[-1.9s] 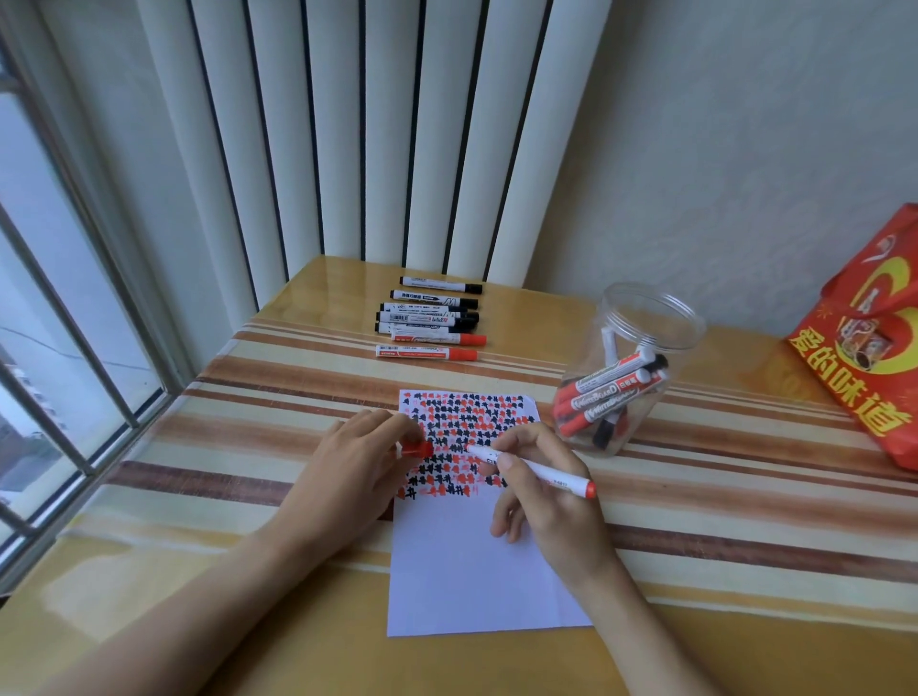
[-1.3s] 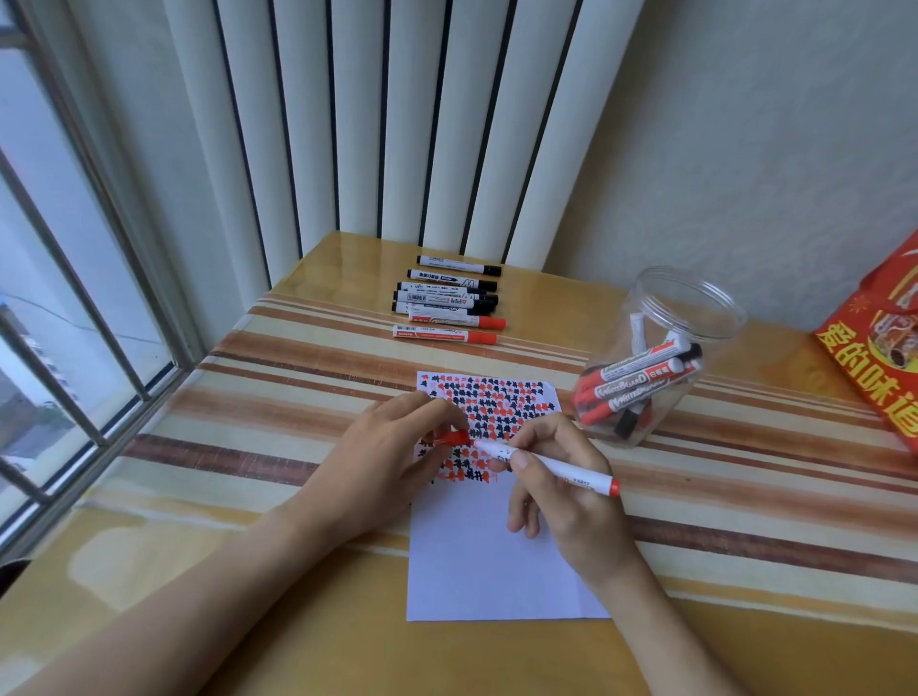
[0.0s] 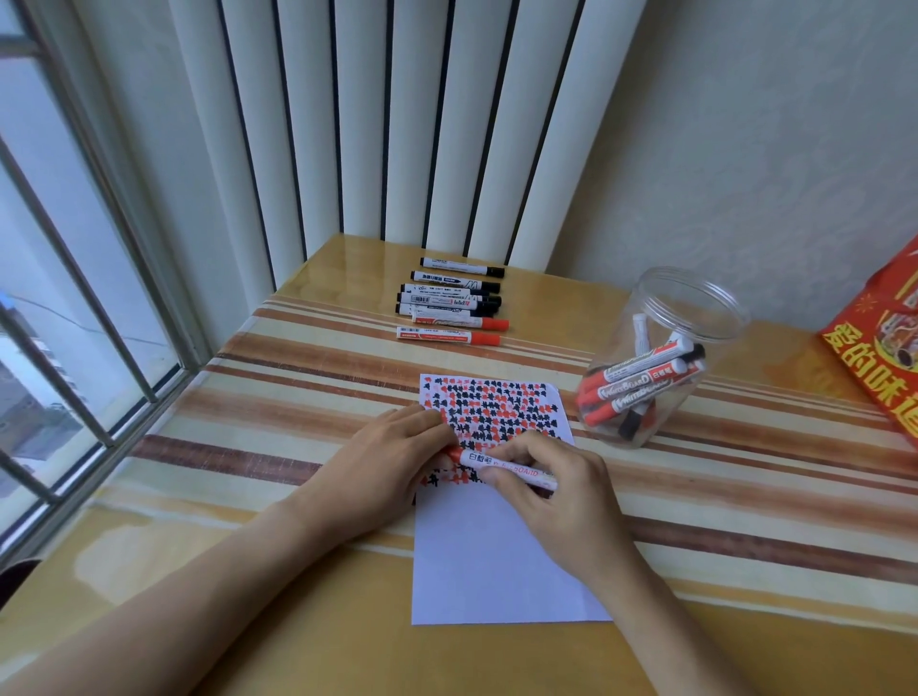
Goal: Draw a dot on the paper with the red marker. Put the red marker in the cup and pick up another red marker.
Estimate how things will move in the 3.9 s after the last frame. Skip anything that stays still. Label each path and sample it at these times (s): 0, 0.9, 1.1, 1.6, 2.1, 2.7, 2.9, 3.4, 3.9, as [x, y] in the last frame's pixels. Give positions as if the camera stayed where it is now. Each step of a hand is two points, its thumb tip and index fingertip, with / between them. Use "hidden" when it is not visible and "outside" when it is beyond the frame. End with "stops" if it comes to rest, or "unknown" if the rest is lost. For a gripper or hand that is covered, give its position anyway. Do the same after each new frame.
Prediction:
white marker with red end: [514, 471] [510, 431] [602, 349] [613, 344] [622, 339] stops
red marker cap: [453, 455] [452, 420] [529, 349] hidden hidden hidden hidden hidden hidden
red and white marker: [448, 336] [448, 336] [448, 336] [448, 336] [448, 336] [469, 331] [502, 415] [500, 452] [484, 454]
red marker cap: [486, 339] [486, 339] [486, 339] [486, 339] [486, 339] [497, 367] [453, 442] [462, 446] hidden
left hand: [450, 444]/[451, 448] [449, 431]/[460, 402] [443, 450]/[456, 399] [437, 447]/[452, 394] [437, 447]/[448, 392] [437, 431]/[450, 383] [462, 445]/[468, 411] [469, 436]/[451, 454] [472, 438]/[451, 458]
right hand: [486, 467]/[497, 467] [525, 429]/[526, 418] [631, 341]/[646, 334] [679, 286]/[669, 323] [487, 310]/[477, 310] [486, 360]/[489, 350] [476, 431]/[485, 426] [489, 460]/[491, 451] [471, 460]/[480, 462]

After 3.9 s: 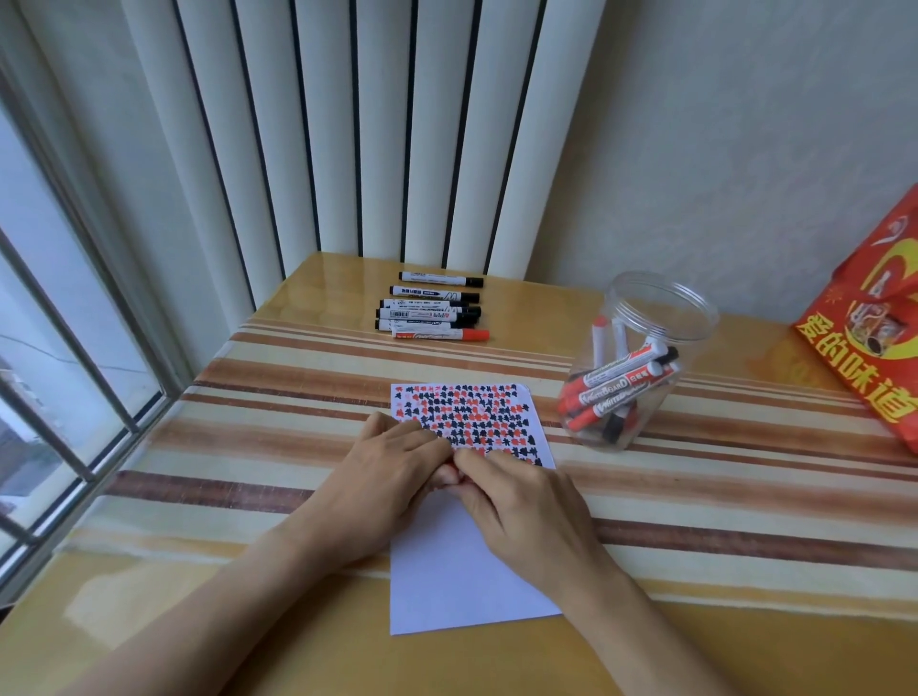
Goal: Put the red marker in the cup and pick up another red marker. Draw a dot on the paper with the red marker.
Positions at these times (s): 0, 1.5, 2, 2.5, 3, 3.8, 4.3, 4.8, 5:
red and white marker: [466, 469] [551, 445] [552, 459] [553, 460] [555, 461] [556, 460] [548, 462] [527, 476] [521, 480]
red marker cap: hidden [412, 385] [412, 385] [412, 385] [412, 385] [412, 385] [415, 382] [430, 448] [439, 455]
left hand: [453, 453]/[434, 474] [418, 473]/[416, 403] [419, 472]/[416, 402] [420, 471]/[417, 401] [420, 470]/[418, 400] [421, 469]/[418, 400] [420, 386]/[414, 359] [427, 455]/[434, 440] [437, 463]/[445, 449]
right hand: [453, 476]/[464, 477] [514, 435]/[510, 440] [505, 456]/[521, 471] [506, 456]/[518, 468] [509, 457]/[522, 471] [510, 461]/[522, 476] [507, 454]/[521, 469] [490, 462]/[485, 458] [483, 469]/[476, 463]

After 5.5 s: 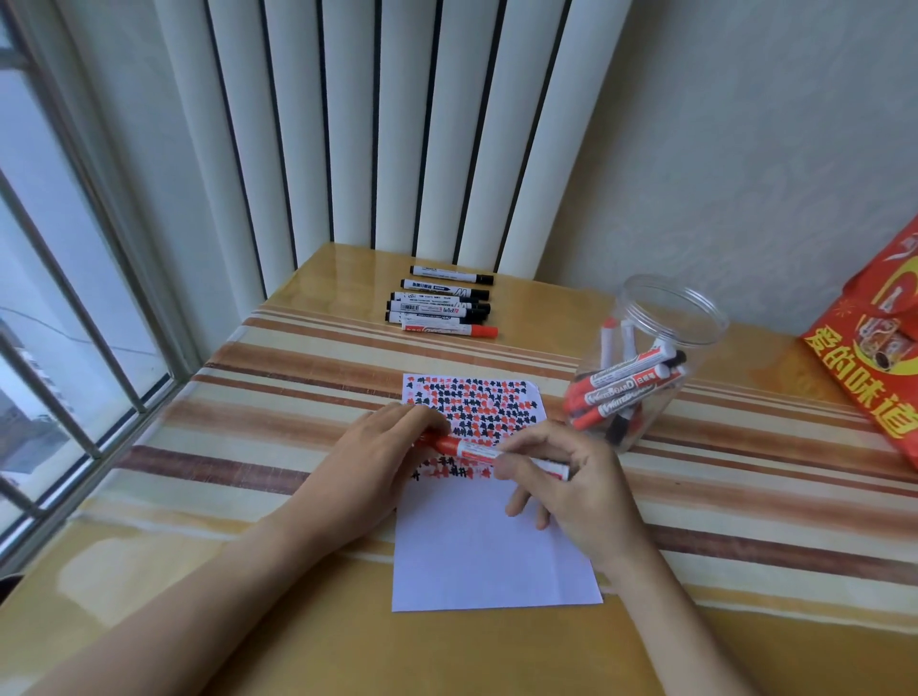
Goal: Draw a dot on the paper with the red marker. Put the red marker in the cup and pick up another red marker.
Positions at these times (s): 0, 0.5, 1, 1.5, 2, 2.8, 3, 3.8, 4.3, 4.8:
red and white marker: [499, 458] [495, 466] [488, 467] [730, 266] [685, 312] [635, 363] stops
red marker cap: [442, 445] [443, 453] [444, 458] [650, 277] [621, 328] [589, 384] stops
red and white marker: [449, 329] [449, 329] [449, 329] [449, 329] [449, 329] [449, 329] [442, 327] [515, 451] [481, 476] [480, 474]
red marker cap: [485, 332] [485, 332] [485, 332] [485, 332] [485, 332] [485, 332] [478, 331] [454, 460] [464, 471] hidden
left hand: [431, 444]/[442, 430] [416, 452]/[435, 450] [435, 455]/[450, 448] [415, 433]/[432, 395] [420, 444]/[431, 393] [419, 442]/[424, 391] [420, 441]/[425, 388] [461, 463]/[453, 464] [469, 462]/[464, 476] [464, 446]/[453, 466]
right hand: [503, 457]/[506, 459] [474, 470]/[489, 465] [484, 447]/[494, 463] [768, 258]/[797, 231] [685, 282]/[683, 301] [481, 331]/[471, 327] [473, 335]/[469, 318] [486, 454]/[488, 451] [462, 479]/[470, 474] [458, 470]/[476, 476]

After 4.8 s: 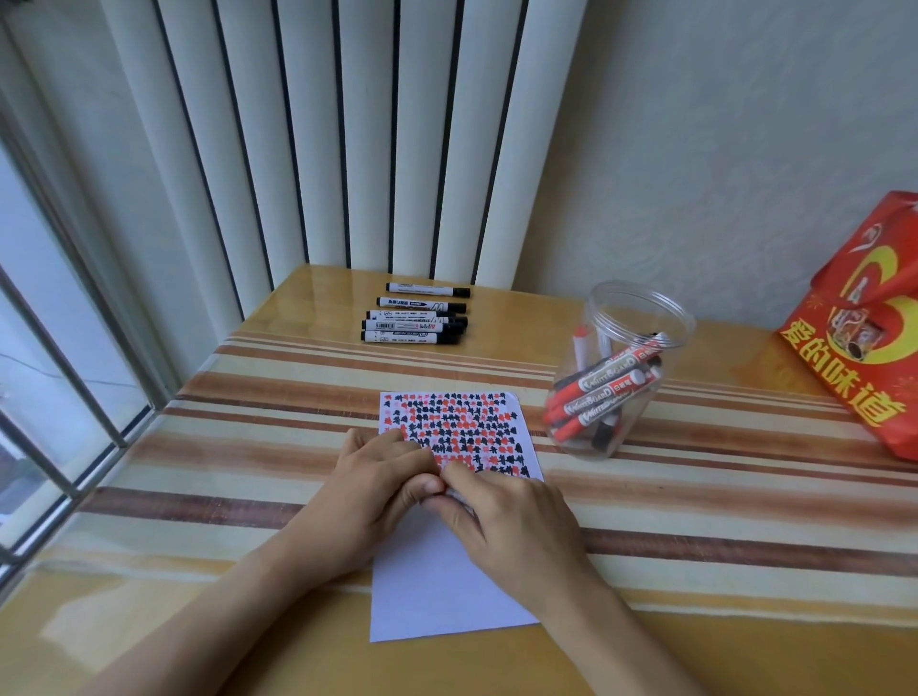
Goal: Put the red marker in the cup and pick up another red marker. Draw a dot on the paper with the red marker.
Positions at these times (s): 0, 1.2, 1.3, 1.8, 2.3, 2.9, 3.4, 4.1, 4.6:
red and white marker: [456, 494] [508, 460] [498, 457] [534, 464] [541, 465] stops
left hand: [437, 466]/[430, 487] [395, 448]/[384, 403] [387, 468]/[383, 415] [390, 472]/[389, 408] [391, 473]/[389, 416] [392, 472]/[388, 416] [391, 473]/[388, 416] [404, 397]/[393, 372] [402, 353]/[402, 348]
right hand: [431, 492]/[454, 496] [524, 447]/[495, 423] [519, 460]/[494, 422] [495, 460]/[501, 465] [502, 468]/[512, 480] [503, 471]/[515, 483] [505, 471]/[515, 481] [502, 465]/[511, 481] [500, 464]/[509, 480]

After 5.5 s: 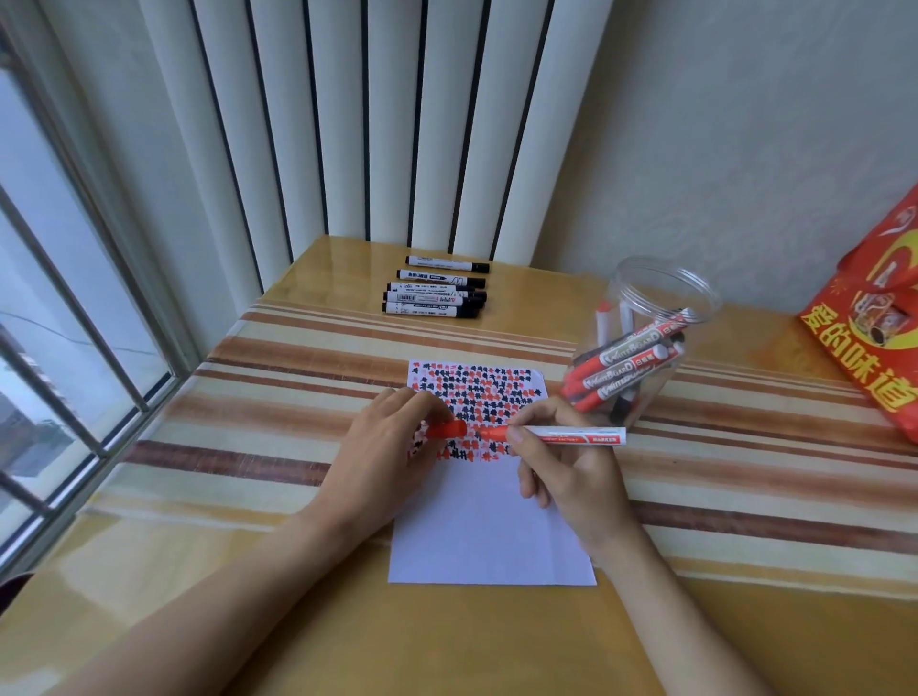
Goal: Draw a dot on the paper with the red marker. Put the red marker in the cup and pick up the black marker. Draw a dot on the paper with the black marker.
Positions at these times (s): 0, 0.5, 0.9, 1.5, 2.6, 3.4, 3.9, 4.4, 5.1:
red and white marker: [554, 435] [522, 426] [507, 445] [495, 439] hidden [606, 337] stops
black and white marker: hidden hidden hidden hidden hidden [430, 299] [528, 406] [520, 445] [476, 438]
black marker cap: hidden hidden hidden hidden hidden [471, 299] [460, 425] [460, 437] [459, 433]
left hand: [440, 438]/[446, 424] [456, 441]/[467, 420] [455, 438]/[452, 434] [450, 435]/[453, 427] [420, 416]/[435, 383] [419, 414]/[436, 382] [460, 430]/[467, 420] [457, 426]/[451, 437] [459, 421]/[452, 438]
right hand: [512, 432]/[518, 431] [535, 416]/[520, 427] [504, 451]/[506, 448] [489, 430]/[496, 422] [571, 265]/[562, 270] [469, 298]/[473, 286] [472, 425]/[472, 417] [524, 444]/[522, 434] [461, 442]/[470, 437]

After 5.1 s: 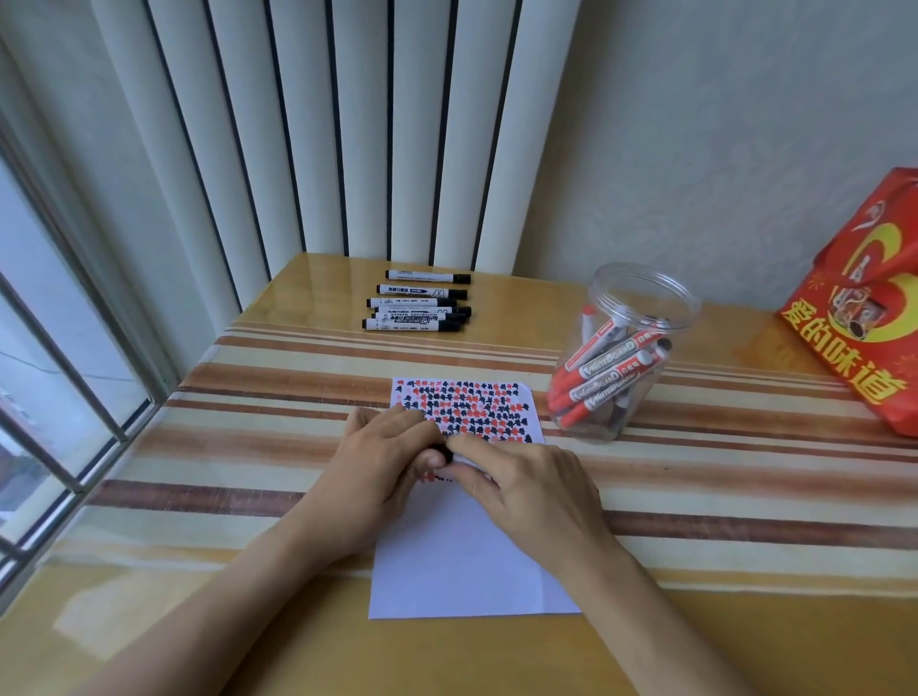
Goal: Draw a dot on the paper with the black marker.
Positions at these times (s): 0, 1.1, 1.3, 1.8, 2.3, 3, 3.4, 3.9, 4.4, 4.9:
black and white marker: [462, 456] [557, 399] [581, 431] [569, 443] [563, 446] [566, 444] [572, 441] [544, 454] [518, 458] [495, 467]
black marker cap: [443, 453] [420, 427] [420, 427] [420, 427] [420, 427] [420, 427] [422, 433] [442, 442] [436, 444] [431, 453]
left hand: [442, 442]/[436, 459] [416, 463]/[408, 395] [416, 462]/[409, 396] [416, 463]/[409, 399] [415, 463]/[409, 398] [416, 456]/[407, 390] [405, 440]/[433, 415] [438, 447]/[443, 435] [434, 452]/[442, 436] [436, 450]/[430, 454]
right hand: [444, 464]/[455, 457] [518, 409]/[511, 423] [518, 436]/[523, 440] [512, 457]/[524, 465] [509, 461]/[523, 470] [512, 453]/[526, 465] [521, 436]/[528, 459] [504, 449]/[507, 446] [498, 450]/[490, 442] [483, 475]/[484, 457]

